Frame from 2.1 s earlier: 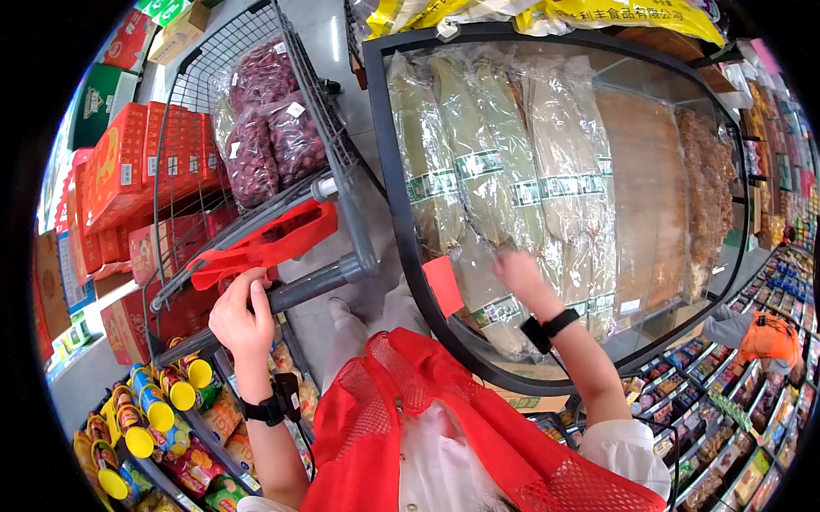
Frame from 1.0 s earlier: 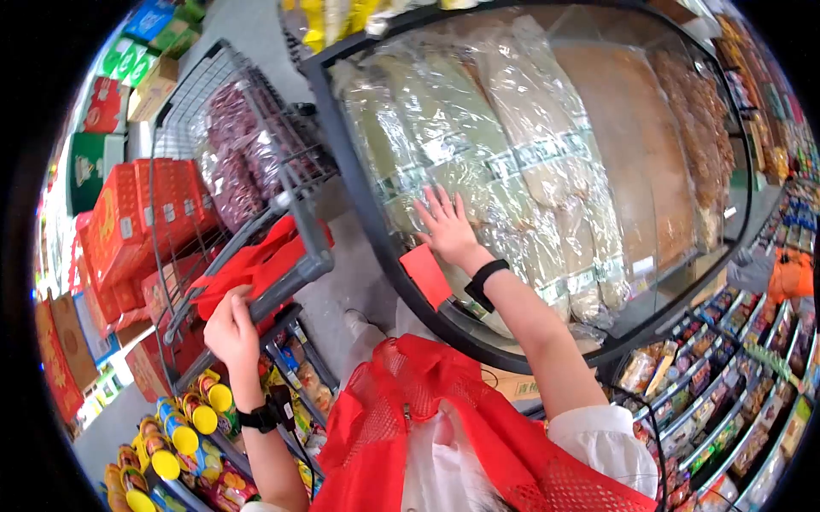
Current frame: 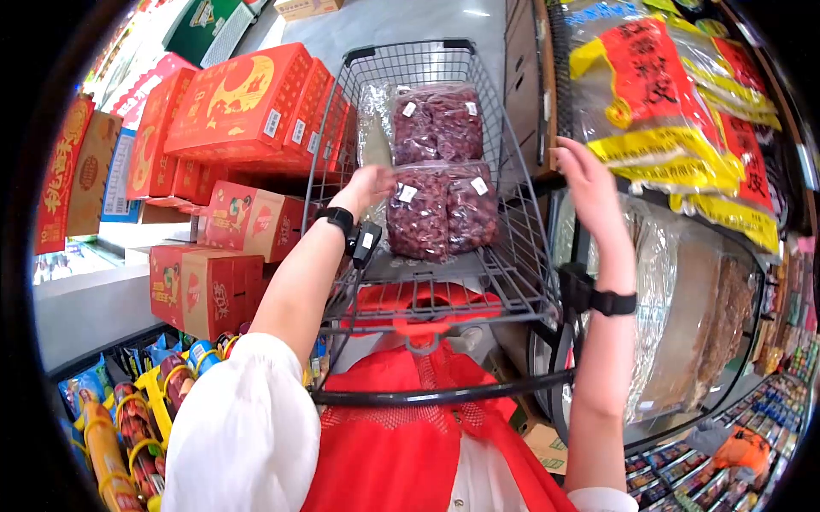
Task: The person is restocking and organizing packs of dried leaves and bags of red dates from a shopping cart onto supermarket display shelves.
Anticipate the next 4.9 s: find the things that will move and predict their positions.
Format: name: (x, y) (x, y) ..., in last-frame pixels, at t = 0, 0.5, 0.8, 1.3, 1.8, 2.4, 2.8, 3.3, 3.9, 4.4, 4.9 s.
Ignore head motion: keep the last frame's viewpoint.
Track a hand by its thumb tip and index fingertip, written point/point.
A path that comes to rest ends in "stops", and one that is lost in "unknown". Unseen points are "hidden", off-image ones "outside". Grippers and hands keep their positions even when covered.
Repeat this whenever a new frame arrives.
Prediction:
gray wire shopping cart: (429, 218) (429, 218) (429, 218) (429, 218) (429, 218) (429, 218) (429, 218) (429, 218) (429, 218) (429, 218) (416, 195)
pack of tan dried leaves: (374, 147) (380, 167) (377, 166) (378, 109) (513, 210) (623, 400) (633, 426) (647, 398) (588, 425) (605, 439) (650, 337)
left hand: (382, 163)/(391, 167) (376, 206)/(373, 204) (382, 197)/(374, 193) (361, 131)/(351, 130) (436, 165)/(460, 108) (646, 453)/(650, 451) (640, 456)/(643, 446) (656, 408)/(655, 380) (519, 391)/(522, 364) (593, 449)/(597, 423) (540, 385)/(538, 366)
right hand: (562, 149)/(562, 140) (399, 199)/(394, 176) (399, 199)/(392, 174) (391, 151)/(402, 146) (616, 310)/(631, 287) (613, 444)/(622, 436) (621, 442)/(623, 434) (664, 433)/(677, 417) (632, 464)/(641, 447) (601, 451)/(641, 421) (645, 359)/(657, 348)

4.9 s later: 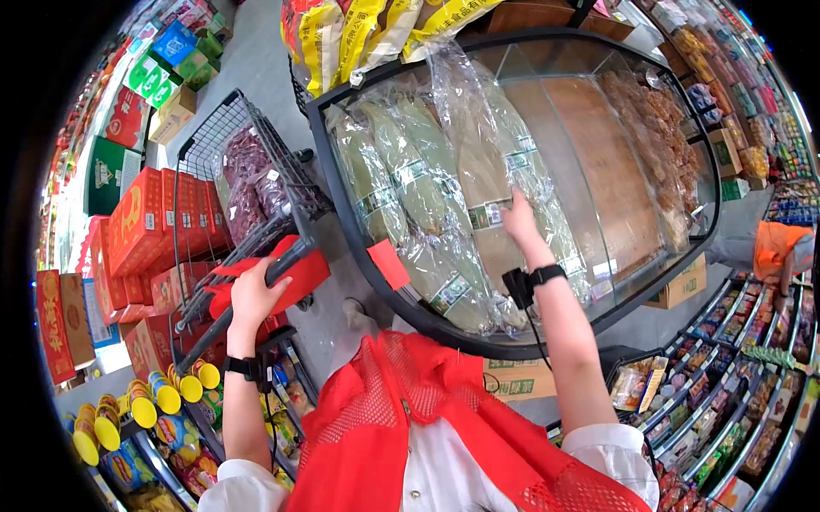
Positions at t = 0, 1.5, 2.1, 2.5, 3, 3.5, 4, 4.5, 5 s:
gray wire shopping cart: (246, 211) (248, 203) (181, 272) stops
pack of tan dried leaves: (482, 179) (462, 147) stops
pack of green dried leaves: (224, 198) (224, 198) (224, 198) (228, 205) (249, 211) (231, 202) (193, 158) (206, 139) (214, 186)
left hand: (287, 275)/(274, 259) (287, 279)/(276, 278) (173, 210)/(182, 200) (221, 233)/(226, 231) (246, 240)/(243, 247) (219, 225)/(212, 224) (182, 198)/(180, 193) (168, 238)/(169, 213) (215, 353)/(209, 327)
right hand: (501, 205)/(511, 185) (421, 153)/(428, 128) (246, 129)/(253, 100) (203, 212)/(201, 197) (231, 229)/(223, 208) (225, 225)/(226, 207) (172, 179)/(175, 158) (174, 155)/(179, 157) (128, 294)/(123, 261)

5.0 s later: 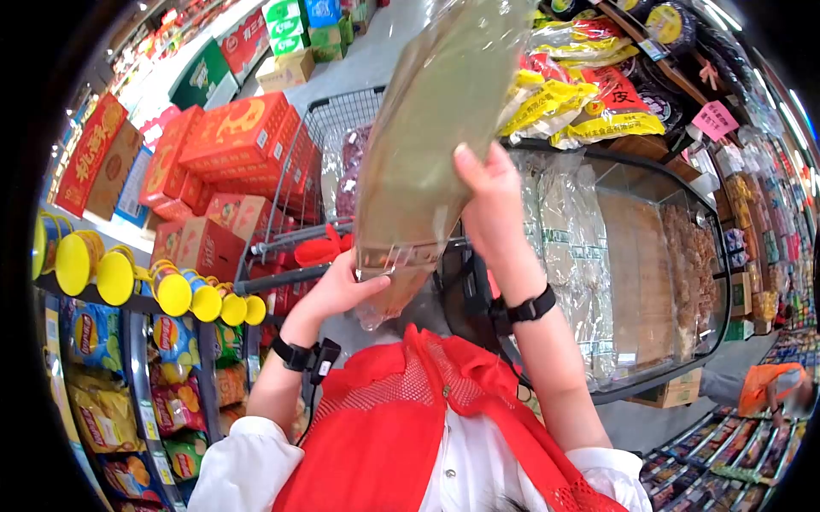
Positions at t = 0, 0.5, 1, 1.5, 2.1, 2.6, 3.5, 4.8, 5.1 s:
pack of green dried leaves: (429, 154) (354, 250) (357, 257) (345, 268) (404, 293) (433, 230) (602, 300) (597, 278) (597, 278)
left hand: (386, 276)/(390, 251) (318, 286)/(323, 276) (297, 295)/(313, 278) (276, 285)/(292, 268) (359, 322)/(362, 259) (417, 208)/(428, 200) (504, 239)/(496, 236) (404, 179)/(404, 174) (333, 148)/(335, 150)
right hand: (449, 159)/(444, 136) (355, 280)/(355, 266) (349, 267)/(352, 263) (335, 284)/(318, 260) (425, 286)/(413, 298) (451, 305)/(515, 250) (601, 316)/(618, 298) (590, 277)/(591, 272) (541, 169)/(541, 166)

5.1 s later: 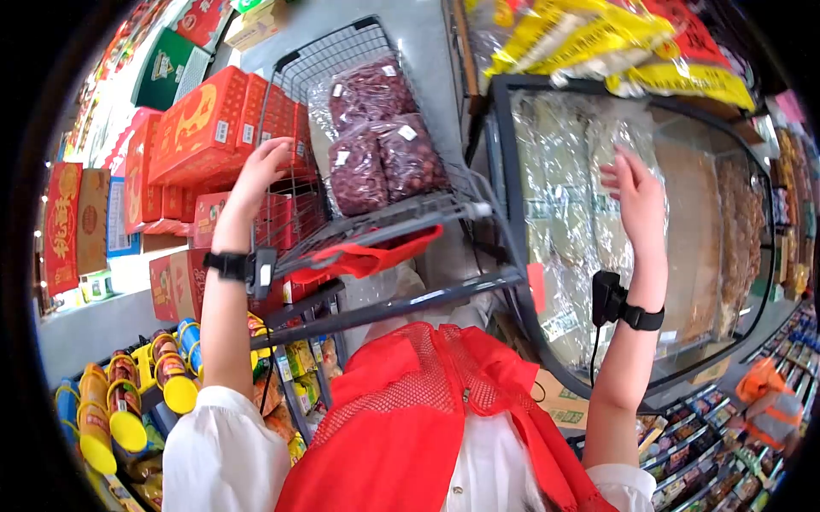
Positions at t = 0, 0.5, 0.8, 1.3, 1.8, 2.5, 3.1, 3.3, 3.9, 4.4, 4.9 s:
pack of pale dried leaves: (322, 141) (322, 141) (329, 154) (326, 144) (314, 127) (485, 38) (660, 309) (598, 368) (554, 297) (689, 262) (620, 274)
left hand: (283, 141)/(292, 136) (299, 174)/(306, 179) (330, 184)/(329, 189) (337, 177)/(332, 179) (285, 147)/(288, 131) (285, 240)/(279, 181) unknown
right hand: (616, 155)/(613, 144) (316, 138)/(323, 140) (337, 164)/(341, 158) (336, 166)/(338, 157) (301, 119)/(312, 124) unknown

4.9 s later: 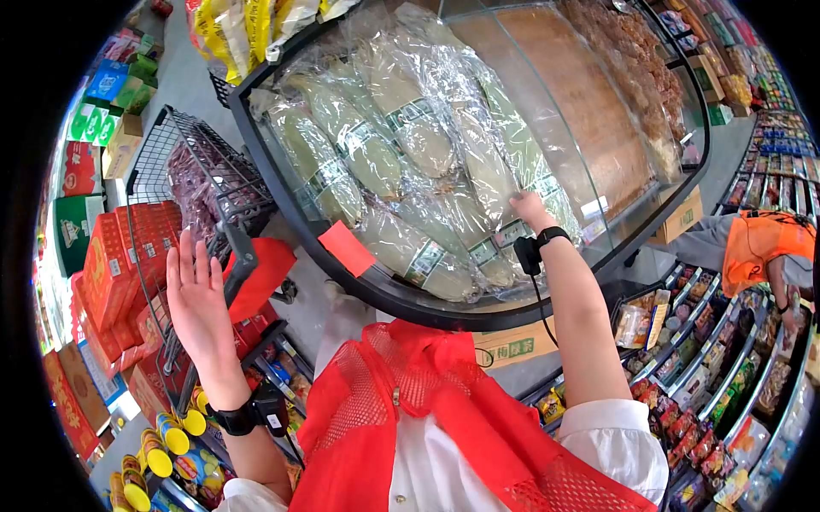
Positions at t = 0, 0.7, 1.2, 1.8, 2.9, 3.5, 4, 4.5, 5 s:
pack of pale dried leaves: (487, 173) (485, 164) (492, 177) hidden hidden hidden hidden (320, 416) (320, 416)
pack of green dried leaves: hidden hidden hidden (146, 246) (207, 216) (122, 211) (92, 272) (156, 344) (194, 339)
right hand: (508, 198)/(517, 192) (469, 187)/(470, 158) (469, 217)/(477, 186) (299, 108)/(313, 110) unknown

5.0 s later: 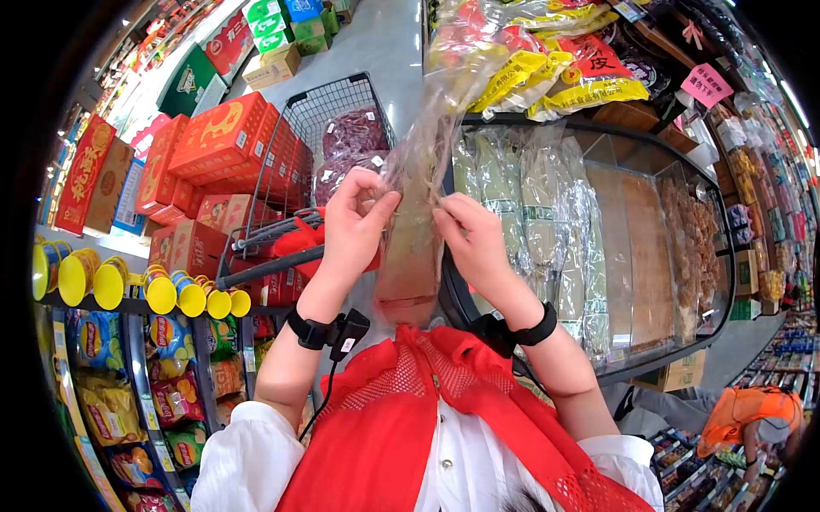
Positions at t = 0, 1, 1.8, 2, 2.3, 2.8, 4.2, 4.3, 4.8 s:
pack of green dried leaves: (414, 224) (426, 217) (418, 201) (405, 219) (420, 223) (384, 202) (503, 258) (502, 259) (500, 268)
left hand: (396, 190)/(390, 186) (365, 172)/(382, 168) (409, 165)/(400, 141) (350, 138)/(354, 128) (407, 190)/(408, 173) (396, 205)/(394, 193) (416, 239)/(423, 235) (409, 238)/(416, 234) (395, 252)/(401, 248)
right hand: (436, 215)/(438, 204) (467, 180)/(456, 193) (461, 142)/(467, 93) (434, 211)/(436, 188) (446, 195)/(436, 207) (447, 222)/(448, 222) (489, 294)/(501, 258) (494, 297)/(501, 262) (493, 302)/(497, 273)

